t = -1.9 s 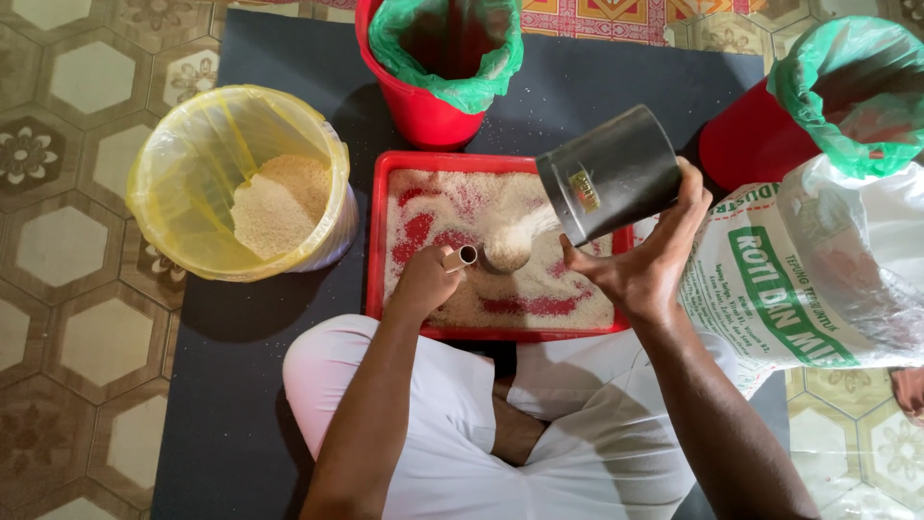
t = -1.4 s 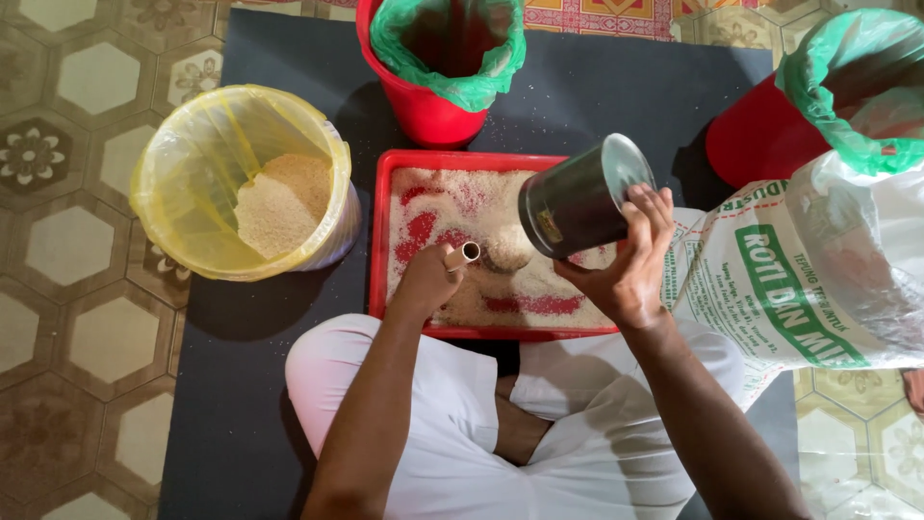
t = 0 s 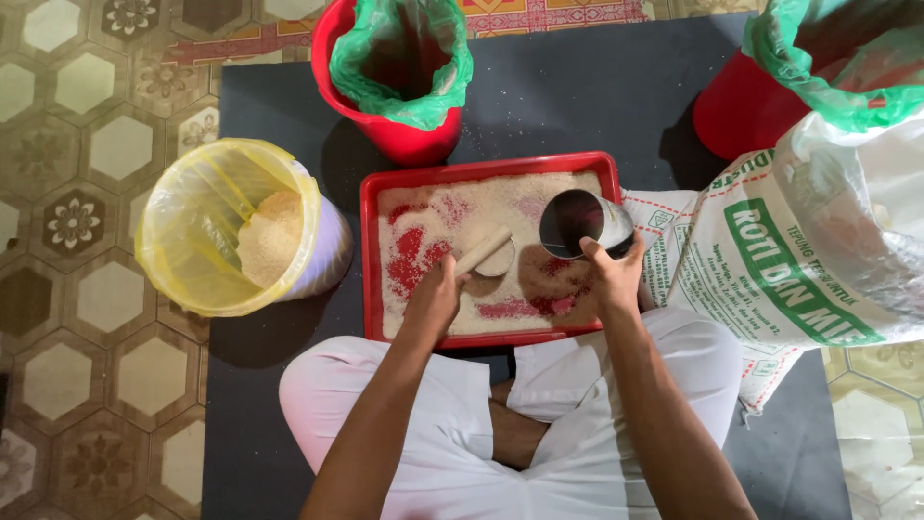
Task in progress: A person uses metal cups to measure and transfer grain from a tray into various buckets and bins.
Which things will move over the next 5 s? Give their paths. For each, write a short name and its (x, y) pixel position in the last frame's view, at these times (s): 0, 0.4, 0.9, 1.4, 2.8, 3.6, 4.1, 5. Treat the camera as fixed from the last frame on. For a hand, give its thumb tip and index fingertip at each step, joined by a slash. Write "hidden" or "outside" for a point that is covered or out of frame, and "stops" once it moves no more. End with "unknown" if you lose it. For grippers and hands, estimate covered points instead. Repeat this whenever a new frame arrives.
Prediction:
small shiny metal cup: (491, 257) (491, 257) (491, 257) (491, 257) (492, 259) (286, 205) (237, 211) (229, 221)
short cream plastic pipe: (479, 253) (453, 233) (467, 240) (494, 266) (457, 254) stops
left hand: (473, 272)/(454, 262) (453, 260)/(435, 253) (459, 262)/(444, 259) (488, 283)/(473, 273) (513, 278)/(474, 234) (310, 185)/(236, 175) (211, 176)/(192, 209) (189, 192)/(209, 207)
right hand: (579, 241)/(619, 226) (582, 241)/(622, 227) (587, 241)/(624, 227) (581, 242)/(618, 227) (582, 242)/(625, 231) (566, 230)/(613, 221) (569, 228)/(613, 222) (571, 222)/(616, 220)

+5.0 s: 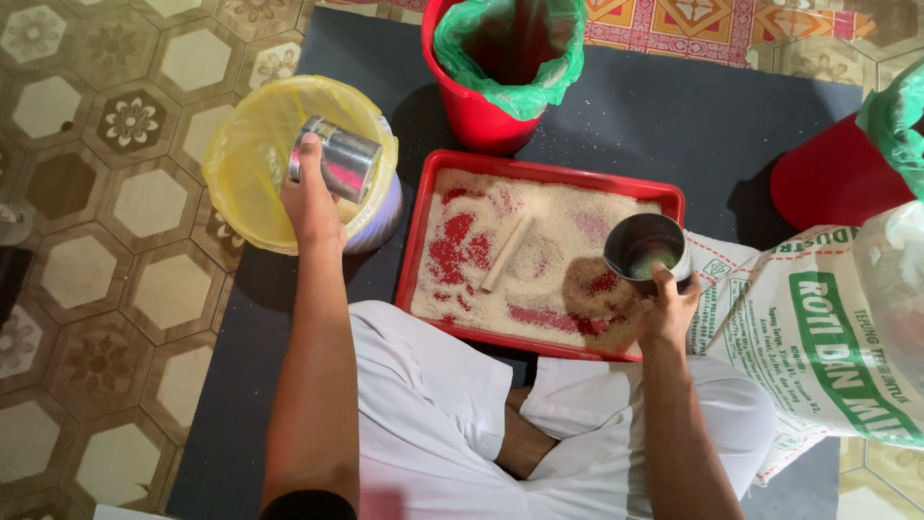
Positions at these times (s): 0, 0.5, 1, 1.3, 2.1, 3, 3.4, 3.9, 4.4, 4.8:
large metal cup: (647, 251) (646, 251) (646, 249) (648, 252) (651, 251) (652, 252) (653, 251) (656, 252) (660, 255) (667, 256)
left hand: (313, 122)/(317, 142) (311, 124)/(319, 146) (301, 121)/(319, 146) (299, 121)/(317, 147) (290, 121)/(312, 150) (283, 124)/(312, 148) stops
right hand: (648, 248)/(689, 258) (651, 248)/(690, 259) (653, 255)/(686, 262) (653, 250)/(686, 259) (659, 257)/(677, 258) (662, 255)/(680, 261) (663, 259)/(676, 263) (667, 259)/(675, 265) (676, 258)/(676, 266) (688, 260)/(678, 262)

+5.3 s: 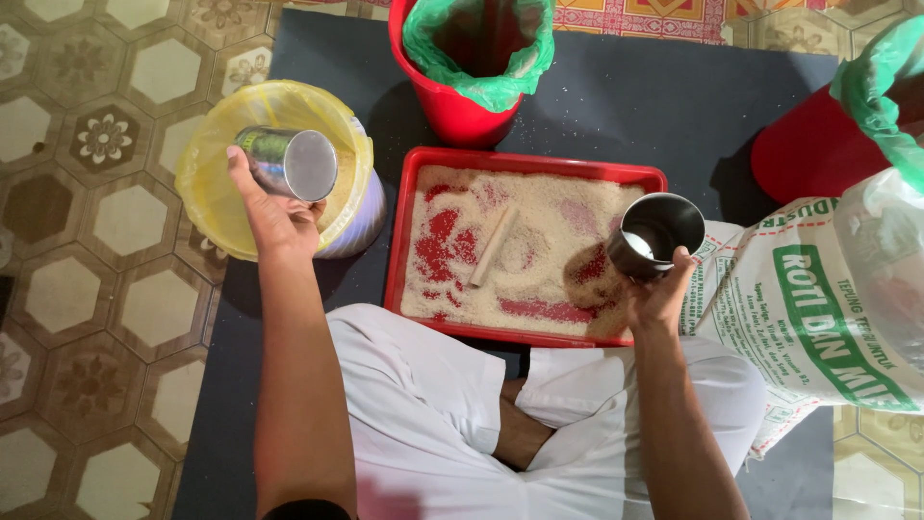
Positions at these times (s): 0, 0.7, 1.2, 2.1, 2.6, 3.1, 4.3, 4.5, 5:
large metal cup: (655, 235) (612, 197) (601, 199) stops
small shiny metal cup: (289, 163) (291, 164) (294, 164) (298, 164) (290, 162) (290, 164) (286, 165) (317, 168) (540, 232)
left hand: (224, 139)/(265, 155) (225, 142)/(277, 161) (232, 139)/(280, 161) (237, 142)/(293, 163) (227, 143)/(282, 161) (227, 144)/(279, 162) (233, 156)/(288, 169) (280, 128)/(292, 155) (577, 250)/(514, 198)
right hand: (691, 246)/(666, 239) (627, 198)/(631, 209) (627, 199)/(617, 221) (614, 245)/(621, 239) (597, 233)/(609, 228) (583, 276)/(582, 276) (588, 274)/(597, 270) (585, 276)/(604, 262) (588, 246)/(586, 234)

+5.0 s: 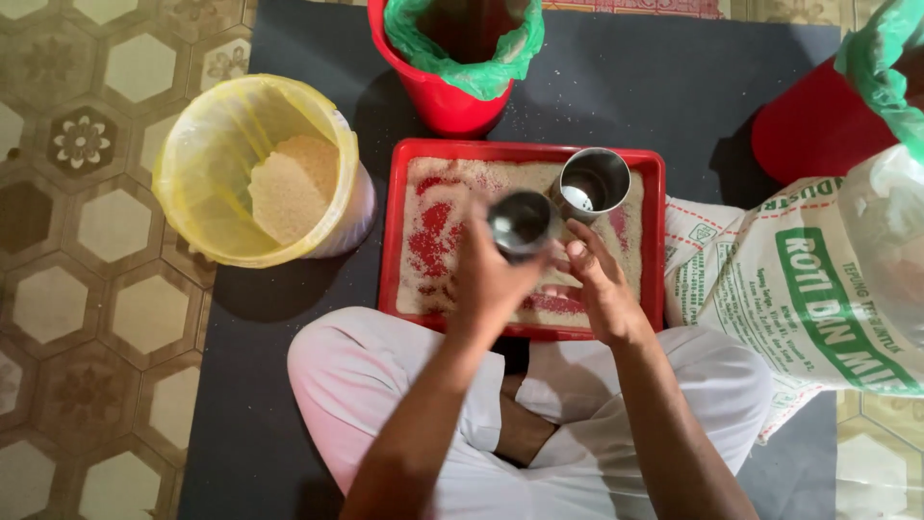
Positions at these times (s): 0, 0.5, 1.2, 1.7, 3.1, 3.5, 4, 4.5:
small shiny metal cup: (520, 224) (593, 250) (592, 245) (630, 236) (568, 204) (588, 206) (528, 226) (530, 221)
short cream plastic pipe: (484, 232) (485, 229) (435, 195) stops
left hand: (559, 242)/(491, 189) (487, 253)/(471, 237) (454, 175)/(423, 155) (534, 205)/(533, 197) (551, 245)/(549, 238) (549, 229)/(528, 204) (552, 246)/(513, 194) (552, 242)/(508, 194)
right hand: (571, 239)/(570, 221) (597, 251)/(595, 256) (597, 247)/(596, 252) (646, 237)/(645, 239) (580, 199)/(569, 167) (594, 196)/(580, 185) (594, 195)/(583, 166) (579, 264)/(594, 244)

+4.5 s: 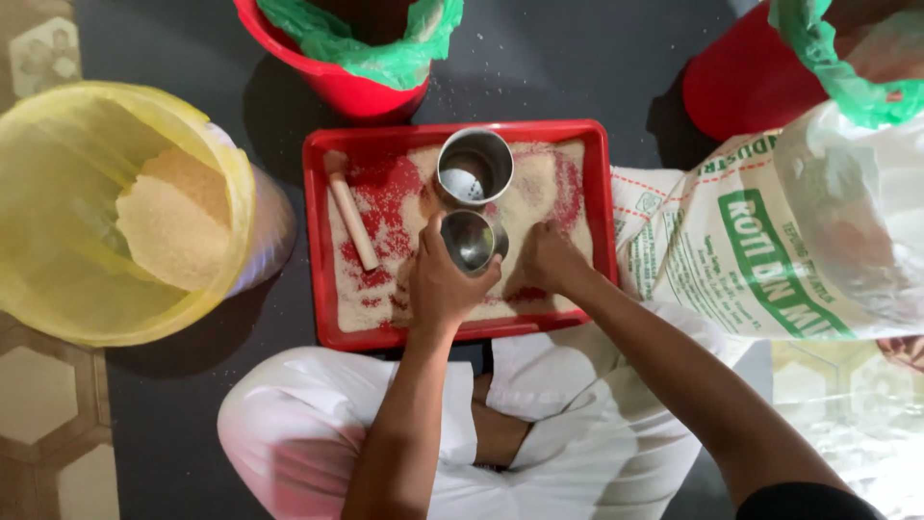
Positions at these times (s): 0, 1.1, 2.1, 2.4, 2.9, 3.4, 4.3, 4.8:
small shiny metal cup: (469, 241) (475, 252) (539, 249) (500, 257) (566, 223) (518, 155) (578, 233) (504, 276)
left hand: (497, 263)/(441, 212) (502, 271)/(449, 219) (457, 262)/(439, 245) (479, 266)/(492, 267) (454, 262)/(456, 249) (450, 257)/(450, 249) (468, 256)/(452, 242) (459, 283)/(461, 282)
right hand: (521, 264)/(532, 239) (523, 237)/(506, 207) (513, 281)/(576, 241) (475, 284)/(530, 247) (563, 239)/(577, 221) (507, 197)/(536, 150) (564, 266)/(609, 208) (487, 311)/(540, 259)

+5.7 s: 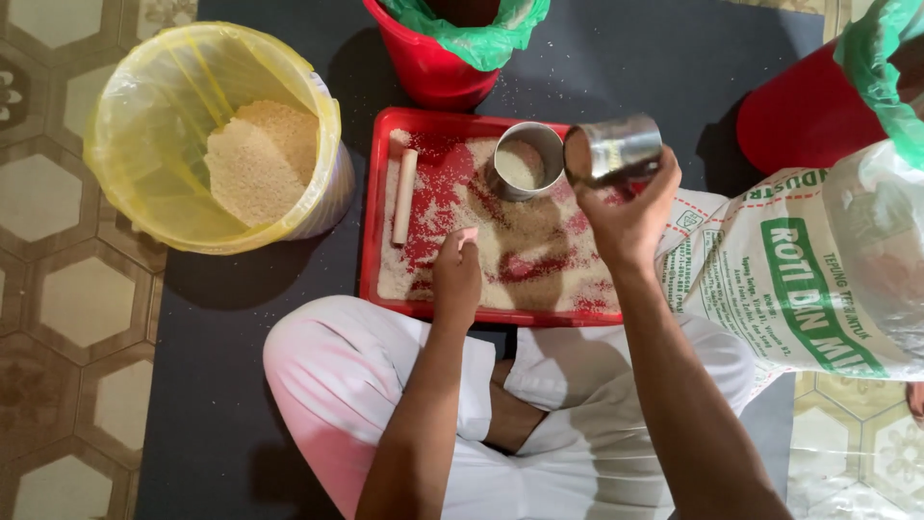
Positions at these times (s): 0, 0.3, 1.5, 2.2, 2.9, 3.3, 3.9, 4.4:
small shiny metal cup: (612, 150) (570, 139) (608, 242) (499, 267) (591, 132) (624, 163) (538, 255) (588, 142)
left hand: (475, 244)/(473, 230) (476, 254)/(475, 242) (477, 250)/(463, 230) (490, 261)/(501, 272) (483, 255)/(490, 242) (466, 261)/(435, 247) (506, 272)/(526, 246) (492, 269)/(504, 251)
right hand: (578, 181)/(654, 145) (559, 181)/(588, 131) (589, 271)/(641, 216) (493, 284)/(529, 255) (572, 177)/(634, 120) (596, 192)/(662, 146) (544, 266)/(552, 260) (560, 187)/(624, 139)

